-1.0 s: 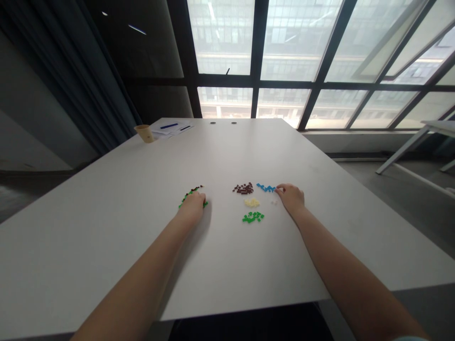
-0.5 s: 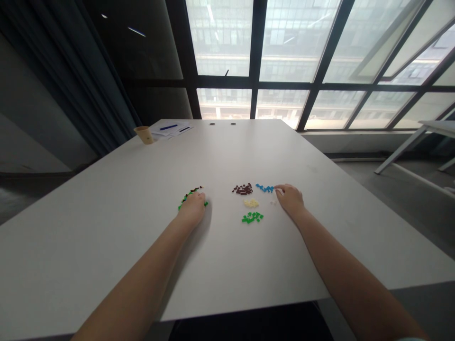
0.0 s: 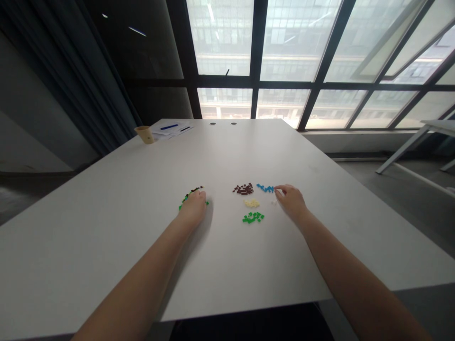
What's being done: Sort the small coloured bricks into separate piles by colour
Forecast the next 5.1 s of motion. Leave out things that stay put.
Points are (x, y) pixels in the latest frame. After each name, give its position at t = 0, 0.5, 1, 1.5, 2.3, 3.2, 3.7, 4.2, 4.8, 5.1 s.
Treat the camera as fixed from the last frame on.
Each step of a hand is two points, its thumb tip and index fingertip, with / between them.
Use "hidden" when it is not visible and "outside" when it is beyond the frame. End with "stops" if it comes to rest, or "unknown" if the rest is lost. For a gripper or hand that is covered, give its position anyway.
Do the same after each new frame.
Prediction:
long green brick: hidden hidden (236, 202) (242, 208) (253, 225) stops
small green brick: hidden hidden hidden hidden hidden hidden hidden (220, 195) (234, 201) (233, 200)
left hand: (204, 202)/(204, 201) (198, 202)/(204, 197) (234, 203)/(235, 196) (239, 209)/(243, 201) (236, 210)/(240, 204) (205, 201)/(206, 200) (205, 199)/(206, 199) (217, 197)/(220, 191) (233, 202)/(234, 199) (234, 199)/(232, 197)
right hand: (277, 191)/(273, 190) (276, 191)/(273, 191) (270, 193)/(266, 193) (249, 210)/(247, 207) (260, 225)/(258, 226) (267, 200)/(271, 207) (266, 201)/(270, 208) stops

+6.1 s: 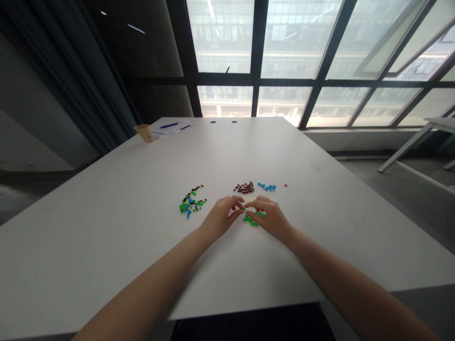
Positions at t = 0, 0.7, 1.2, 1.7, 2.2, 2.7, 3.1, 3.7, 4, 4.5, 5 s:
small green brick: (245, 209) (260, 219) (264, 222) stops
small blue brick: hidden hidden hidden hidden (220, 193) (240, 204) (244, 208) (271, 191) hidden hidden hidden
left hand: (244, 211)/(244, 205) (198, 201)/(194, 196) (190, 219)/(191, 208) (192, 208)/(197, 208) (216, 196)/(220, 194) (239, 206)/(239, 197) (240, 209)/(245, 200) (227, 205)/(231, 197) (210, 203)/(214, 203) (205, 200)/(211, 200) (200, 202)/(207, 198)
right hand: (248, 211)/(245, 209) (264, 217)/(260, 218) (265, 218)/(267, 217) (264, 215)/(268, 216) (264, 214)/(267, 217) (260, 212)/(260, 215) (250, 210)/(248, 207) (271, 192)/(269, 193) (280, 190)/(280, 191) stops

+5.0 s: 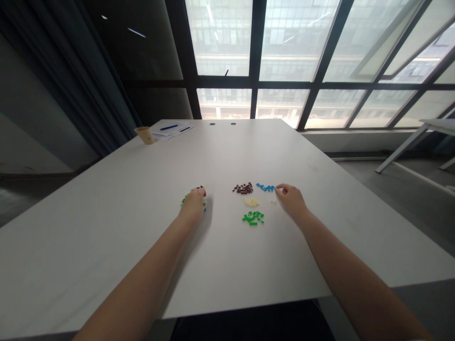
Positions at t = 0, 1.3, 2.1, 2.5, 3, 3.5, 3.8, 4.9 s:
green brick: hidden (239, 201) (243, 208) (258, 214) (260, 223) stops
left hand: (200, 201)/(206, 198) (238, 204)/(237, 194) (242, 210)/(241, 196) (219, 207)/(219, 200) (206, 204)/(208, 203) (203, 204)/(210, 203) (203, 204)/(211, 204) (237, 207)/(235, 200)
right hand: (277, 189)/(275, 191) (272, 191)/(270, 193) (248, 210)/(245, 209) (260, 214)/(259, 216) (265, 226)/(266, 227) (265, 225)/(264, 225) (264, 224)/(264, 222) (261, 209)/(265, 213)

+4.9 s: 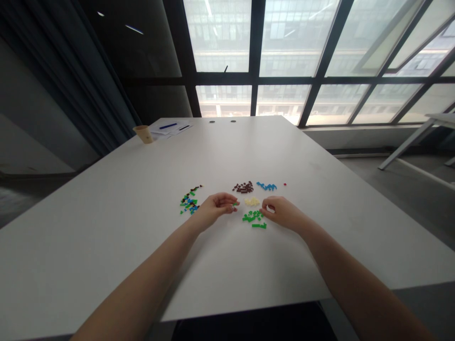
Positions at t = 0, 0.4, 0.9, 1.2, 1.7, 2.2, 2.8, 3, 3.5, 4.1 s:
small green brick: (235, 207) (239, 211) (242, 215) (245, 219) (247, 224) stops
small brown brick: hidden hidden hidden hidden hidden hidden hidden hidden (216, 190) (241, 206)
left hand: (237, 209)/(236, 201) (241, 212)/(242, 198) (243, 217)/(245, 200) (245, 219)/(248, 203) (214, 199)/(215, 195) (190, 202)/(190, 203) (191, 199)/(192, 201) (189, 198)/(193, 198) (217, 193)/(217, 191) (241, 209)/(238, 198)
right hand: (262, 210)/(266, 214) (261, 209)/(265, 214) (251, 215)/(246, 212) (248, 217)/(244, 220) (251, 222)/(248, 225) (261, 209)/(260, 213) stops

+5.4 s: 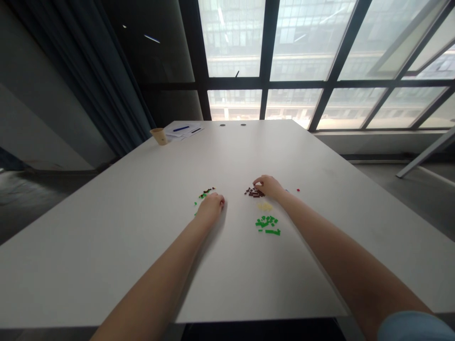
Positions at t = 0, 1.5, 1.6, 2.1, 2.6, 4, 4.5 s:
small brown brick: hidden hidden hidden (257, 212) (257, 211) (262, 183) hidden
left hand: (221, 204)/(226, 206) (234, 214)/(237, 217) (235, 211)/(240, 216) (259, 211)/(256, 209) (257, 210)/(256, 209) (214, 208)/(216, 209) (215, 208)/(218, 211)
right hand: (257, 186)/(253, 185) (278, 203)/(274, 204) (278, 202)/(275, 205) (273, 207)/(268, 208) (264, 214)/(260, 210) (270, 182)/(262, 183) (261, 185)/(258, 186)

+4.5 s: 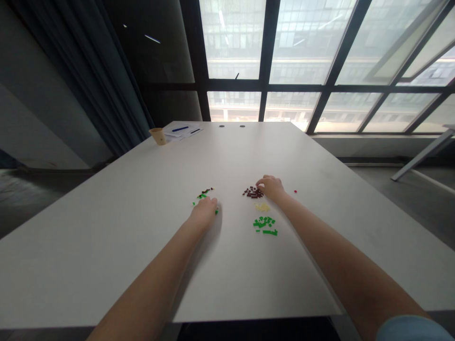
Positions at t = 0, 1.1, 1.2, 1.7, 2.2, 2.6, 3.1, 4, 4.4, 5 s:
small green brick: hidden hidden hidden hidden (249, 208) (254, 212) (256, 216) hidden hidden hidden
left hand: (214, 208)/(216, 211) (212, 211)/(218, 211) (213, 210)/(218, 211) (226, 204)/(231, 206) (252, 209)/(252, 207) (256, 215)/(255, 212) (258, 217)/(257, 217) (215, 222)/(222, 222) (221, 211)/(226, 216) (218, 210)/(223, 209)
right hand: (260, 186)/(257, 187) (269, 183)/(264, 182) (273, 187)/(268, 186) (279, 196)/(275, 198) (280, 199)/(275, 200) (275, 201)/(270, 201) (260, 217)/(256, 217) (275, 211)/(271, 213) stops

